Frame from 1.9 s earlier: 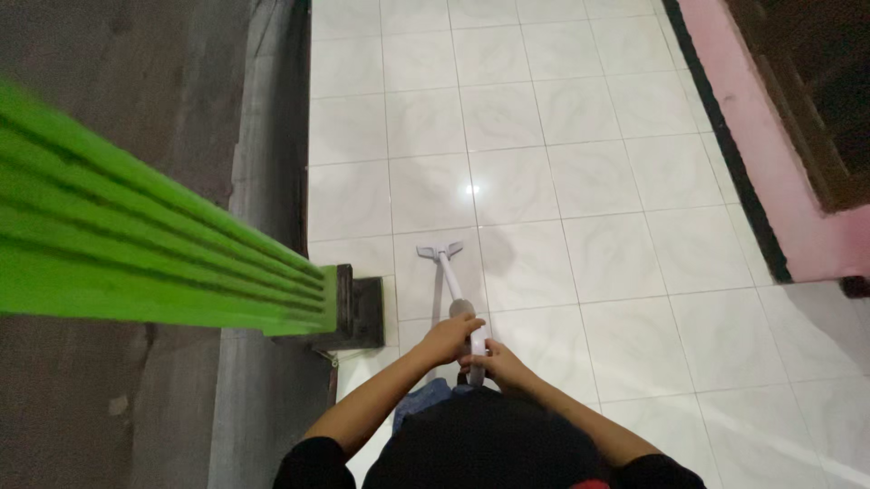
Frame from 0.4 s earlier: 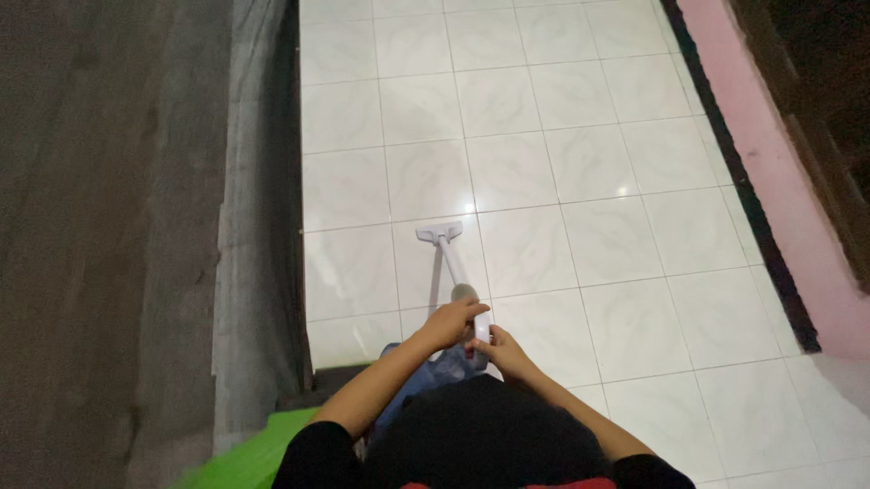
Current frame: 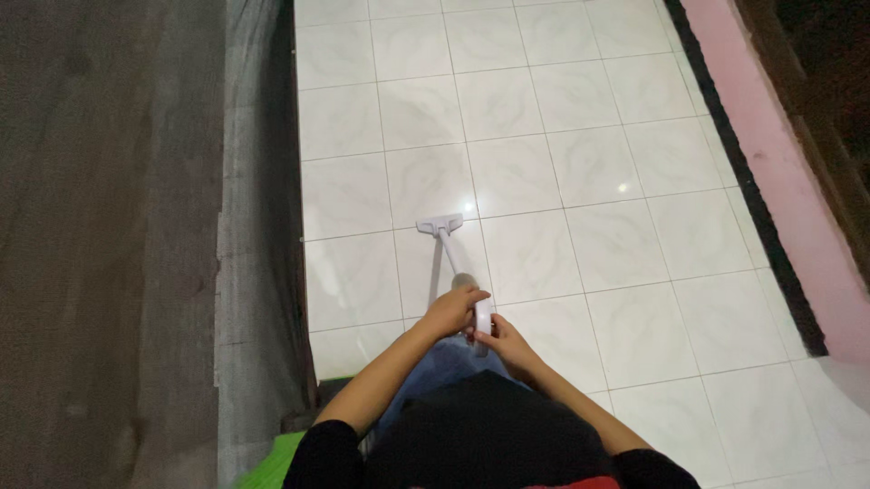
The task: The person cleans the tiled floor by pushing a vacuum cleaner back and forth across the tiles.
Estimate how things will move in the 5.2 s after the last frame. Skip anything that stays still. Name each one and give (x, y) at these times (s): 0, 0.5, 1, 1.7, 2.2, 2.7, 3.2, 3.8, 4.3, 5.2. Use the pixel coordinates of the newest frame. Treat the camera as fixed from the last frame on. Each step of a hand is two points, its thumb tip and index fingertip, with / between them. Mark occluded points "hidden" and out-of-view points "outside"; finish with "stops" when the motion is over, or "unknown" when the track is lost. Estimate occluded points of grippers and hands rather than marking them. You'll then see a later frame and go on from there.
white stick vacuum cleaner: (461, 280) (454, 209) (453, 150) (450, 119) (433, 52) (422, 26) (423, 6) outside outside outside
left hand: (473, 306)/(487, 295) (462, 237)/(477, 225) (460, 172)/(475, 164) (457, 136)/(472, 126) (438, 67)/(452, 63) (428, 38)/(442, 35) (430, 17)/(444, 13) outside outside outside
right hand: (476, 332)/(474, 321) (466, 262)/(464, 260) (468, 198)/(466, 199) (465, 167)/(464, 170) (447, 88)/(445, 92) (434, 63)/(435, 70) (434, 41)/(434, 47) outside outside outside

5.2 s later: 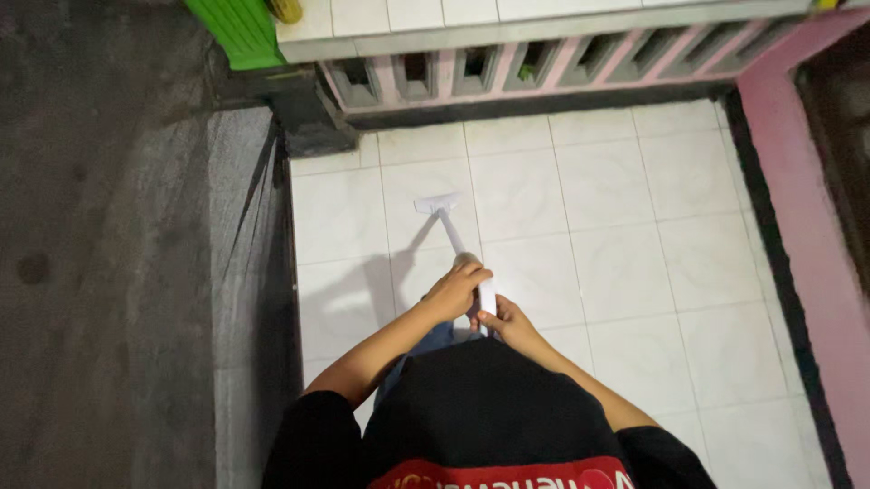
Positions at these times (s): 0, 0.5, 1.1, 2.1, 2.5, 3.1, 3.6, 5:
white stick vacuum cleaner: (464, 259) (439, 221) (429, 218) (423, 284) (420, 323) (442, 367) (476, 413) outside
left hand: (470, 288)/(489, 275) (447, 249)/(463, 235) (451, 230)/(455, 211) (460, 278)/(449, 261) (452, 314)/(437, 298) (466, 352)/(441, 341) (489, 385)/(466, 387) outside
right hand: (479, 313)/(475, 307) (458, 273)/(453, 270) (471, 252)/(463, 251) (482, 278)/(479, 282) (472, 309)/(467, 312) (476, 333)/(477, 337) (499, 373)/(500, 374) outside

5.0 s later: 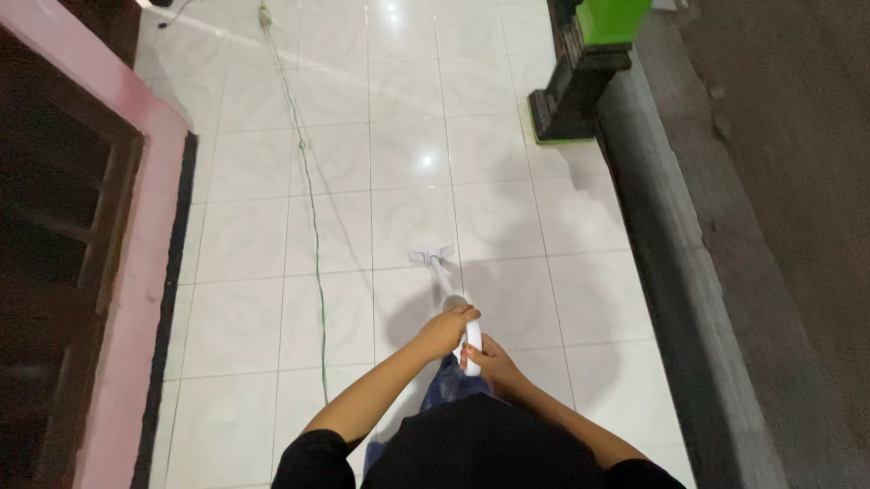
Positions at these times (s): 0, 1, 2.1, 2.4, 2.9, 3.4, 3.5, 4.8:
white stick vacuum cleaner: (454, 303) (441, 205) (408, 132) (400, 121) (400, 97) (400, 53) (400, 43) outside
left hand: (460, 329)/(477, 314) (452, 227)/(460, 217) (420, 153)/(428, 145) (411, 143)/(419, 138) (409, 112)/(420, 102) (410, 74)/(419, 64) (408, 65)/(418, 52) outside
right hand: (468, 348)/(462, 346) (453, 232)/(450, 240) (415, 155)/(415, 163) (407, 142)/(407, 151) (413, 119)/(410, 125) (407, 66)/(405, 73) (406, 60)/(403, 66) outside

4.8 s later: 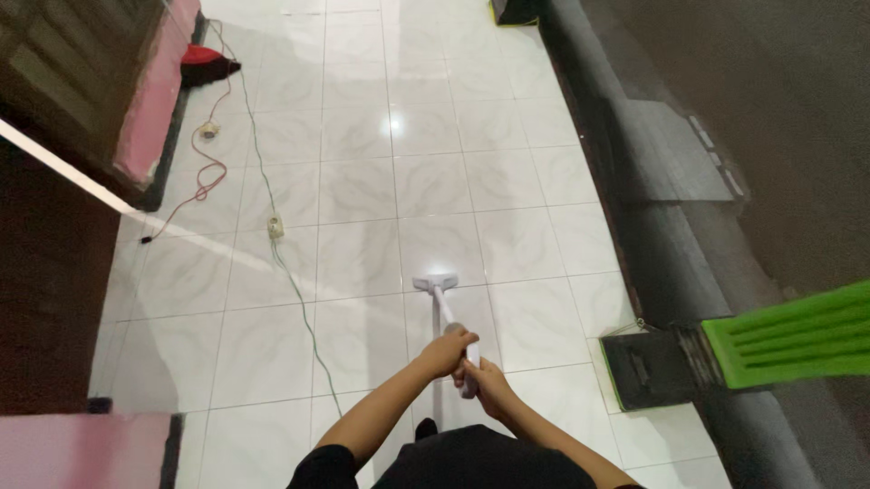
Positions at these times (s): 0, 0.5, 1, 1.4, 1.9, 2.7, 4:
white stick vacuum cleaner: (454, 330) (443, 312) (440, 261) (437, 214) (438, 192) (424, 139) (412, 85)
left hand: (462, 365)/(474, 340) (453, 339)/(463, 321) (449, 286)/(460, 270) (444, 236)/(454, 224) (449, 212)/(455, 201) (432, 161)/(440, 150) (419, 103)/(426, 95)
right hand: (465, 359)/(461, 368) (451, 343)/(448, 352) (448, 289)/(446, 298) (443, 236)/(440, 237) (444, 216)/(442, 217) (427, 156)/(425, 158) (412, 103)/(412, 106)

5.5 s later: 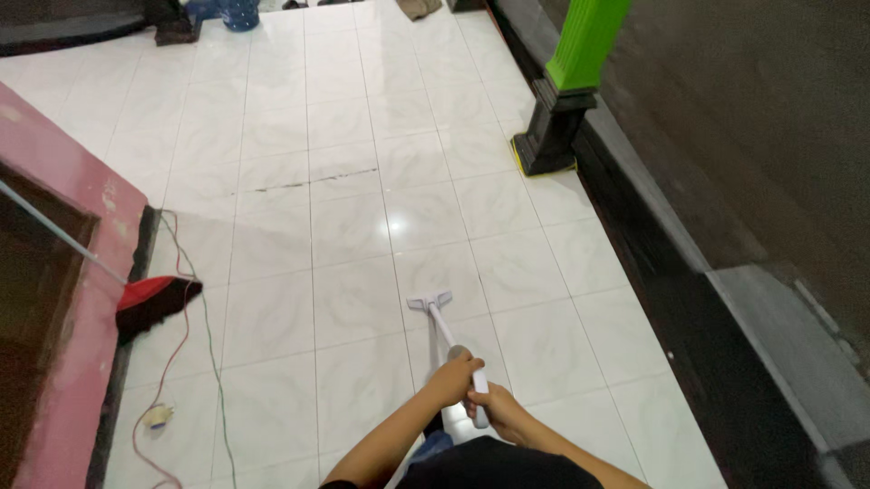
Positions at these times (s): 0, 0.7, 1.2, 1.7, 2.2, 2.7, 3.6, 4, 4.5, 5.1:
white stick vacuum cleaner: (458, 353) (429, 284) (427, 266) (418, 209) (414, 177) (411, 158) (391, 108) (387, 99) (388, 71) (388, 51)
left hand: (474, 379)/(482, 364) (439, 307)/(448, 295) (440, 289)/(449, 276) (427, 232)/(434, 218) (425, 197)/(431, 188) (421, 175)/(428, 166) (400, 125)/(406, 119) (395, 117)/(402, 110) (396, 90)/(403, 82) (395, 67)/(401, 60)
right hand: (468, 392)/(467, 395) (434, 313)/(434, 316) (435, 299)/(434, 298) (422, 233)/(420, 233) (419, 195)/(418, 198) (416, 172)/(414, 174) (392, 121)/(390, 124) (387, 115)/(388, 117) (389, 80)/(388, 81) (390, 59)/(389, 60)

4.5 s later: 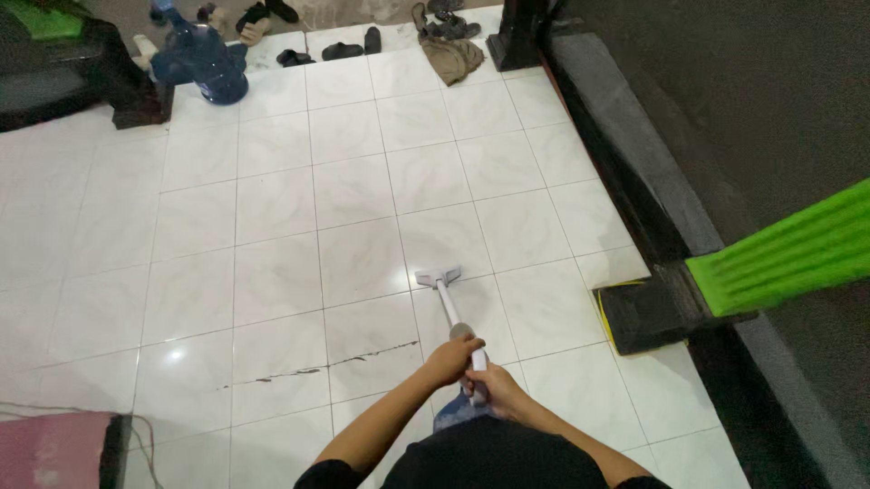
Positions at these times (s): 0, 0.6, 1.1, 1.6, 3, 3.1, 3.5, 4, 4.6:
white stick vacuum cleaner: (459, 331) (454, 280) (449, 252) (431, 200) (410, 110) (409, 103) (411, 91) (410, 74) (392, 33)
left hand: (472, 363)/(482, 343) (466, 309)/(474, 289) (461, 276)/(469, 259) (443, 218)/(451, 206) (418, 130)/(427, 122) (417, 120)/(425, 114) (419, 105)/(427, 104) (417, 93)/(425, 80) (398, 45)/(406, 40)
right hand: (467, 371)/(464, 368) (462, 309)/(459, 307) (458, 278)/(457, 281) (439, 218)/(438, 222) (413, 129)/(411, 131) (413, 120)/(411, 122) (416, 108)/(414, 111) (414, 92)/(412, 95) (395, 45)/(394, 49)

